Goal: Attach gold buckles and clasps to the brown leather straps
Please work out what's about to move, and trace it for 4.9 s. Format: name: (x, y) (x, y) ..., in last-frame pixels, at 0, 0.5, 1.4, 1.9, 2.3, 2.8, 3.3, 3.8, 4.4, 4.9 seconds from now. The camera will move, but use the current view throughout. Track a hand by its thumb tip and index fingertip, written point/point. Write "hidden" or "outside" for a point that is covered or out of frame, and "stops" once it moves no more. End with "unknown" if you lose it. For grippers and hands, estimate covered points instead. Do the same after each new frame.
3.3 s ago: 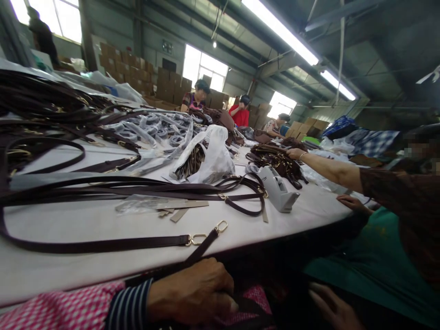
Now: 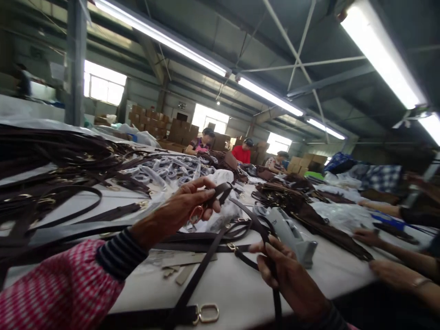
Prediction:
short brown strap with gold buckle: (210, 199) (228, 246) (199, 259) (207, 272) (201, 267) (199, 262) (200, 260) (213, 275) (225, 299) (224, 299)
long brown leather strap: (267, 247) (278, 254) (261, 266) (264, 267) (283, 252) (276, 270) (257, 267) (253, 258) (262, 255) (261, 255)
left hand: (217, 192)/(213, 193) (236, 245)/(238, 251) (239, 249)/(241, 245) (247, 244)/(244, 255) (241, 232)/(242, 234) (236, 222)/(234, 234) (233, 222)/(233, 233) (248, 244)/(248, 255) (258, 269)/(254, 287) (259, 274)/(250, 292)
right hand: (266, 245)/(264, 248) (278, 227)/(276, 230) (250, 248)/(247, 249) (250, 241)/(248, 248) (280, 248)/(275, 255) (283, 270)/(276, 282) (263, 272)/(255, 284) (253, 247)/(247, 248) (274, 215)/(277, 221) (260, 247)/(256, 251)

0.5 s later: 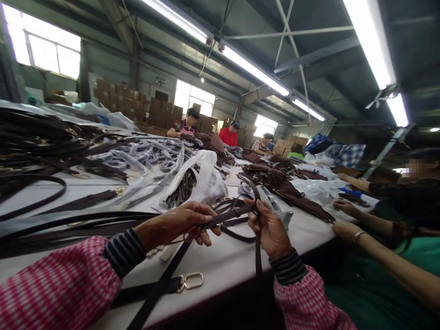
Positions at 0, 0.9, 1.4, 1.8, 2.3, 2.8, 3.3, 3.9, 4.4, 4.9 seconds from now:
short brown strap with gold buckle: (210, 223) (180, 237) (188, 248) (182, 244) (179, 239) (180, 238) (194, 250) (205, 268) (205, 269) (203, 265)
long brown leather strap: (257, 225) (240, 236) (243, 237) (261, 223) (255, 238) (238, 238) (233, 231) (241, 227) stops
left hand: (218, 220)/(220, 226) (220, 224)/(223, 221) (228, 219)/(226, 229) (222, 208)/(224, 210) (217, 200)/(216, 211) (214, 200)/(214, 210) (229, 219)/(228, 228) (238, 239)/(233, 255) (239, 243)/(230, 259) (236, 237)/(240, 250)
right hand: (259, 201)/(257, 205) (231, 222)/(228, 223) (230, 215)/(229, 222) (259, 220)/(255, 226) (261, 238)/(255, 248) (243, 241)/(236, 252) (233, 221)/(228, 222) (254, 190)/(257, 195) (240, 220)/(237, 224) (236, 224)/(238, 225)

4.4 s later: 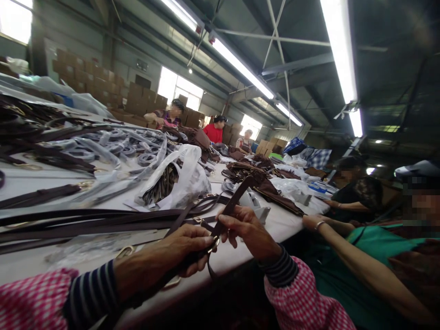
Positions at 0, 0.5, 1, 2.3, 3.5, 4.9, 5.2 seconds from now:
short brown strap with gold buckle: (182, 266) (180, 262) (181, 257) (182, 251) (181, 252) (191, 227) (187, 225)
long brown leather strap: (221, 223) (222, 224) (221, 225) (213, 245) (201, 249) (204, 247) (199, 245)
left hand: (218, 238)/(209, 254) (215, 233)/(219, 245) (216, 231)/(213, 246) (206, 233)/(199, 249) (200, 252)/(206, 239) (201, 240)/(204, 226) (201, 241)/(205, 225)
right hand: (220, 216)/(217, 220) (217, 220)/(218, 220) (215, 223)/(218, 223) (208, 232)/(204, 234) (204, 239)/(195, 236) (207, 230)/(212, 249) (205, 223)/(200, 242)

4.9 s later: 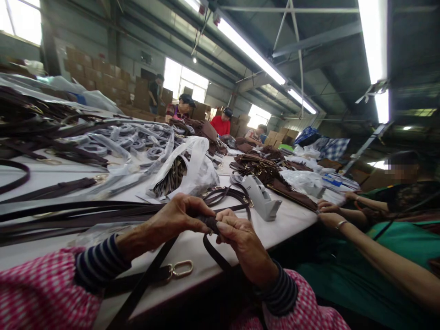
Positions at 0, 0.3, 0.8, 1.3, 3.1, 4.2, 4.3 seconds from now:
assembled brown strap with gold clasps: (146, 280) (146, 280) (146, 280) (146, 280) (168, 250) (152, 216) (152, 216)
long brown leather strap: (214, 240) (209, 239) (215, 233) (221, 228) hidden (195, 210) (196, 210)
left hand: (212, 233)/(214, 219) (212, 235)/(215, 218) (212, 237)/(214, 222) (215, 222)/(192, 227) (144, 308)/(138, 308) (132, 152)/(131, 153) (136, 152)/(135, 154)
right hand: (217, 224)/(223, 243) (215, 217)/(211, 235) (202, 232)/(211, 219) (206, 224)/(209, 221) (204, 323)/outside (218, 216)/(220, 219) (217, 213)/(218, 216)

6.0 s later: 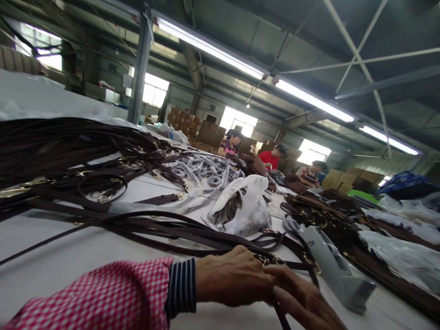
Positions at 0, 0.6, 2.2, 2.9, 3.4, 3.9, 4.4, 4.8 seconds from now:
long brown leather strap: (278, 307) (256, 256) hidden (270, 279) (273, 256) (288, 258) (288, 262) (287, 263)
short brown strap with gold buckle: hidden hidden (253, 227) (245, 244) (247, 270) (257, 282) (254, 286) (251, 285)
left hand: (261, 294)/(260, 297) (214, 206)/(210, 209) (270, 216)/(272, 222) (276, 239)/(268, 244) (284, 277)/(270, 283) (283, 279)/(282, 289) (284, 283)/(280, 287) (282, 282)/(275, 287)
right hand: (279, 288)/(269, 277) (248, 248)/(249, 262) unknown

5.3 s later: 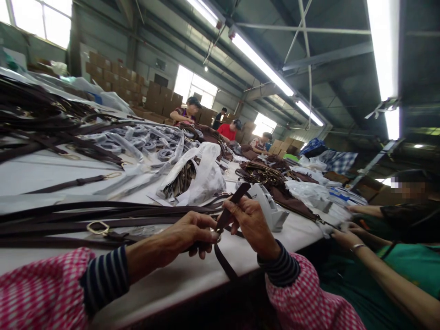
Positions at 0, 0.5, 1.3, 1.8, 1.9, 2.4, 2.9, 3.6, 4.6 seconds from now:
long brown leather strap: (225, 216) (221, 219) (223, 210) (221, 222) (221, 223) (213, 225) (218, 227) (218, 235) (164, 223)
short brown strap with gold buckle: (194, 246) (191, 245) (192, 230) (198, 222) (198, 222) (194, 225) (193, 224) (183, 230) hidden
left hand: (222, 236)/(222, 237) (215, 239)/(212, 243) (215, 234)/(212, 229) (219, 231)/(217, 221) (220, 231)/(218, 222) (219, 233)/(219, 224) (208, 233)/(212, 214) (203, 224)/(192, 237) (109, 183)/(101, 184)
right hand: (224, 200)/(225, 210) (217, 208)/(216, 220) (236, 195)/(218, 210) (229, 205)/(233, 221) (228, 205)/(232, 220) (220, 208)/(222, 225) (207, 229)/(210, 220) (210, 240)/(215, 236) unknown

